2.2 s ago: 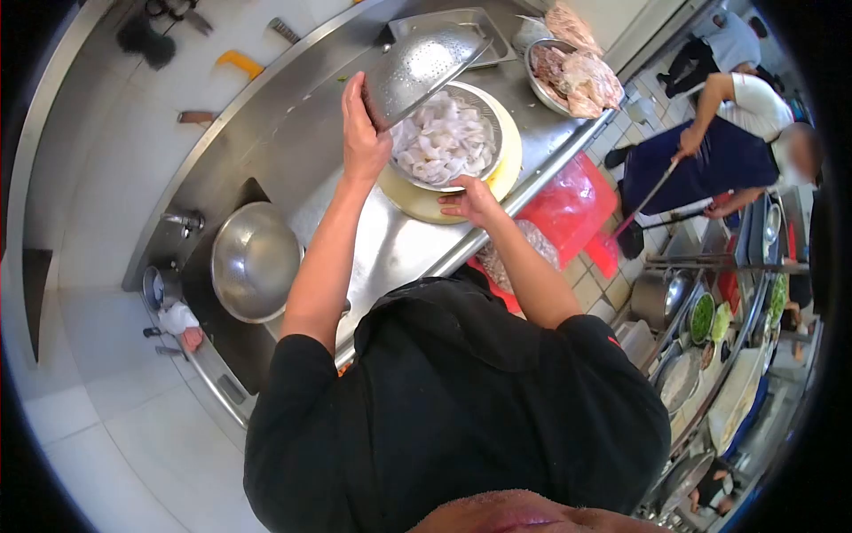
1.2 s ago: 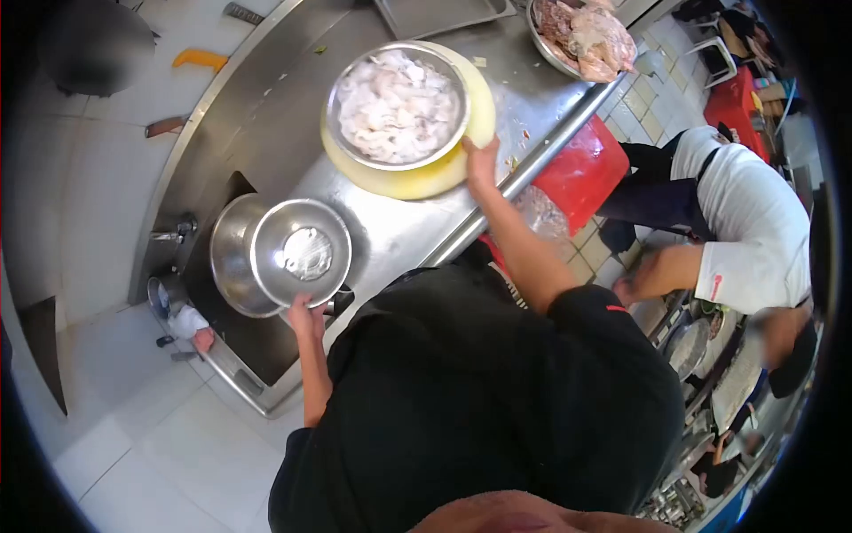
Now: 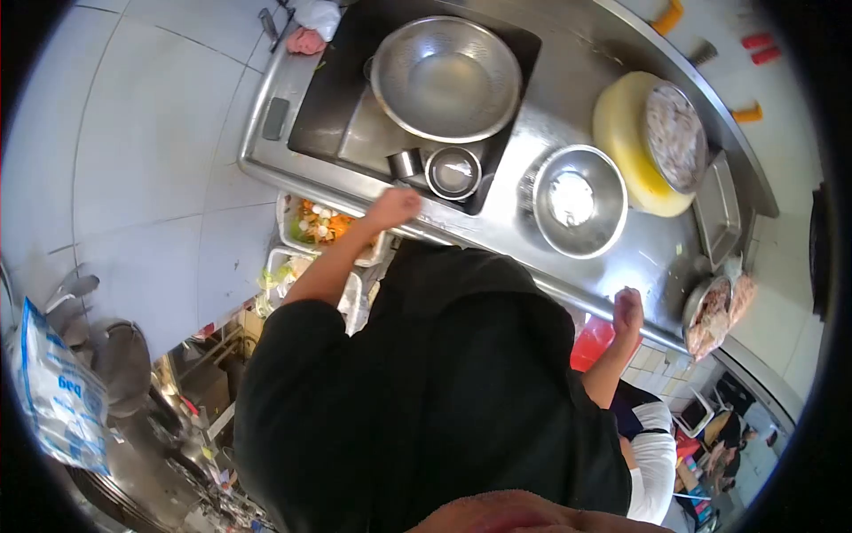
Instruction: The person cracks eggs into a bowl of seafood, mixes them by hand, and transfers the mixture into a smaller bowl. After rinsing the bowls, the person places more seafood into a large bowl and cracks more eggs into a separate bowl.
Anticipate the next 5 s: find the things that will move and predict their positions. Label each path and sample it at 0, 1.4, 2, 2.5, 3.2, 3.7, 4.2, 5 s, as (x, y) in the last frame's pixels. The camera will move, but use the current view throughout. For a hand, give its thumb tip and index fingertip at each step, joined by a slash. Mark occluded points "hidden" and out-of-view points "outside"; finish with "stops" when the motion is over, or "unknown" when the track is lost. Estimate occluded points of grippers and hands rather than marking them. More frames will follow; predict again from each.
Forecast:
small steel colander: (579, 201) (580, 166) (484, 79) (442, 69) (556, 154) (568, 206) (577, 185) (592, 355)
left hand: (417, 206)/(415, 202) outside outside outside outside (490, 59)/(486, 54) (550, 213)/(545, 217) (559, 394)/(562, 389)
right hand: (626, 293)/(628, 290) (591, 193)/(610, 182) (498, 100)/(491, 102) (479, 58)/(479, 57) (581, 206)/(585, 202) (566, 269)/(554, 274) (541, 391)/(542, 388) (376, 422)/(375, 418)

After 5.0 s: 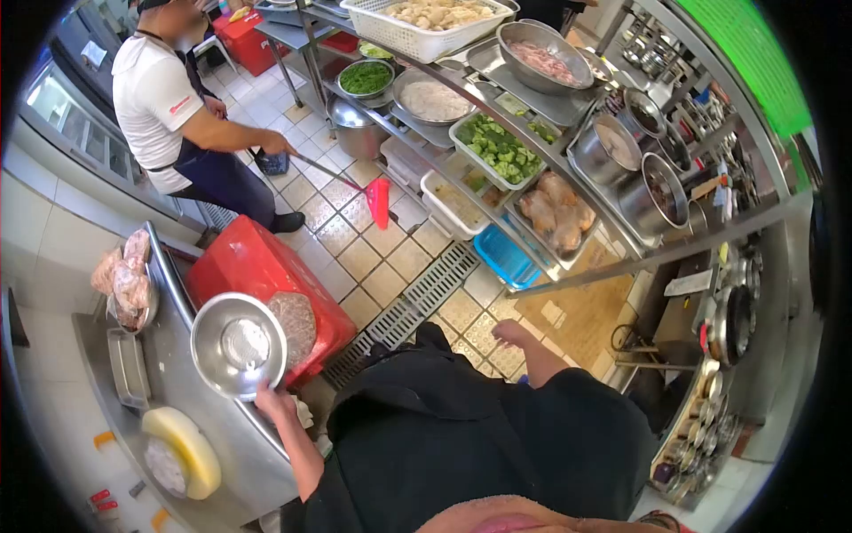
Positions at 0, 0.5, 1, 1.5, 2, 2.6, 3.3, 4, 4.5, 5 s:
small steel colander: (238, 346) (273, 250) (292, 192) (298, 171) (319, 191) (341, 189) (341, 175) (337, 171) stops
steel pot lid: (351, 113) (351, 113) (351, 113) (351, 113) (351, 113) (375, 130) (412, 151) hidden hidden hidden
left hand: (264, 376)/(262, 369) (280, 274)/(279, 272) (289, 211)/(293, 213) (297, 183)/(301, 187) (313, 201)/(315, 204) (336, 198)/(336, 201) (336, 184)/(337, 187) (332, 181)/(332, 184) stops
right hand: (493, 332)/(493, 334) (485, 292)/(486, 294) (423, 173)/(423, 177) (362, 145)/(368, 148) (348, 116)/(360, 110) (370, 117)/(378, 115) (416, 146)/(423, 146) (343, 122)/(345, 118) stops

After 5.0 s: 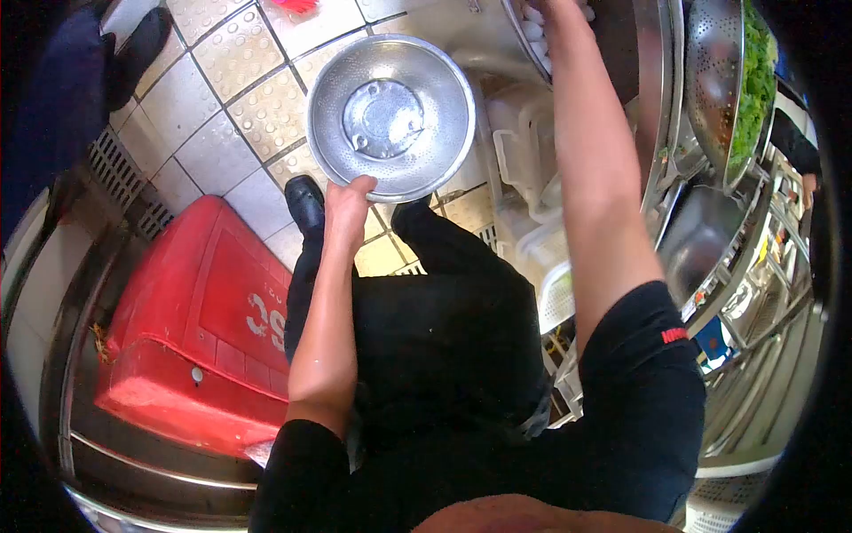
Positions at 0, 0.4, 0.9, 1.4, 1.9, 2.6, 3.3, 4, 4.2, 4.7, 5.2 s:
small steel colander: (390, 119) (389, 111) (399, 107) (389, 101) (386, 98) (400, 107) (384, 106) (376, 191) (349, 336) outside outside
steel pot lid: hidden (589, 156) (589, 156) (589, 156) (589, 156) (589, 156) (583, 78) outside stops
three white eggs: hidden (418, 112) (399, 95) (380, 81) (379, 77) (394, 85) (378, 84) (350, 172) (299, 332) outside outside
three white eggs: hidden hidden hidden hidden outside (401, 121) (382, 121) (382, 203) (373, 325) outside outside
left hand: (372, 178)/(367, 165) (374, 175)/(369, 160) (371, 169)/(362, 157) (364, 168)/(357, 159) (363, 163)/(362, 157) (374, 169)/(362, 153) (363, 176)/(356, 158) (343, 274)/(331, 254) (323, 427)/(322, 398) outside (422, 459)/(420, 453)
right hand: outside (402, 135)/(414, 100) outside outside outside (546, 171)/(558, 162) (635, 113)/(633, 112) (561, 126)/(601, 103) (455, 336)/(450, 286) outside outside

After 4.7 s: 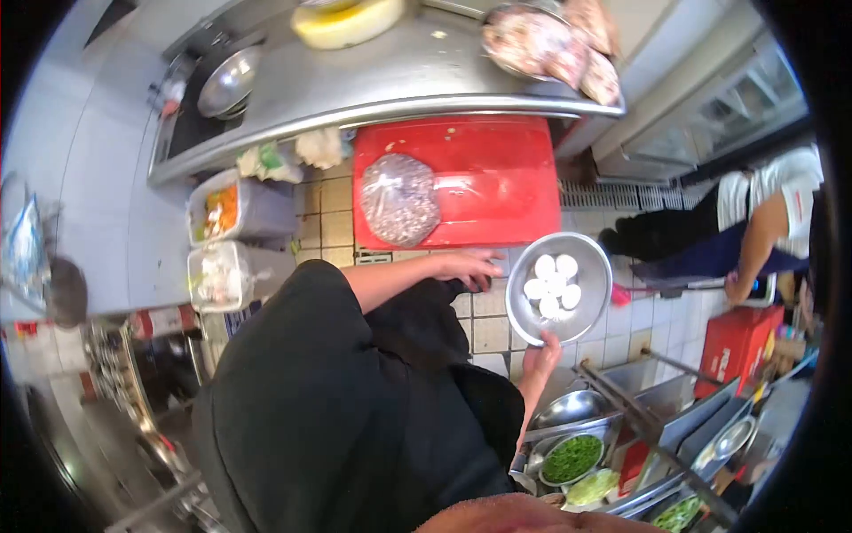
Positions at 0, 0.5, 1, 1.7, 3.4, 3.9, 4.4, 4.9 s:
small steel colander: (559, 289) (478, 237) (339, 131) (325, 82) hidden (346, 77) (347, 63) (347, 63)
three white eggs: (556, 272) (477, 223) (347, 129) (335, 78) hidden (355, 76) (355, 63) (355, 63)
three white eggs: (551, 298) (465, 254) (328, 147) (319, 89) hidden (332, 83) (345, 73) (345, 73)
small steel bowl: hidden hidden hidden hidden hidden hidden (254, 66) (273, 76)
single white egg: hidden hidden hidden hidden hidden hidden (342, 66) (316, 44)
left hand: (498, 273)/(500, 261) (263, 282)/(261, 279) (218, 182)/(223, 175) unknown
right hand: (544, 335)/(555, 319) (463, 289)/(480, 268) (316, 166)/(337, 153) (319, 89)/(335, 98) unknown

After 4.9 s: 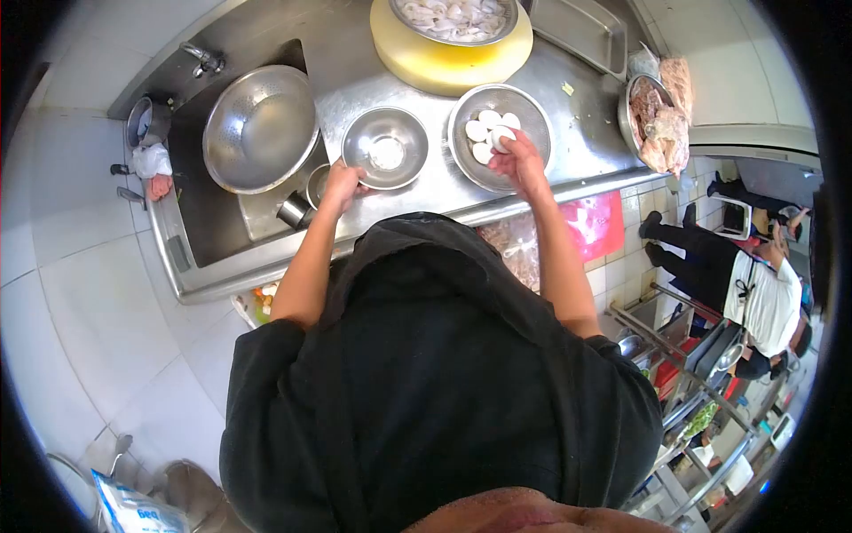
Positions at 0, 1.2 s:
single white egg: (503, 139) (385, 149)
right hand: (501, 141)/(493, 136) (383, 161)/(393, 138)

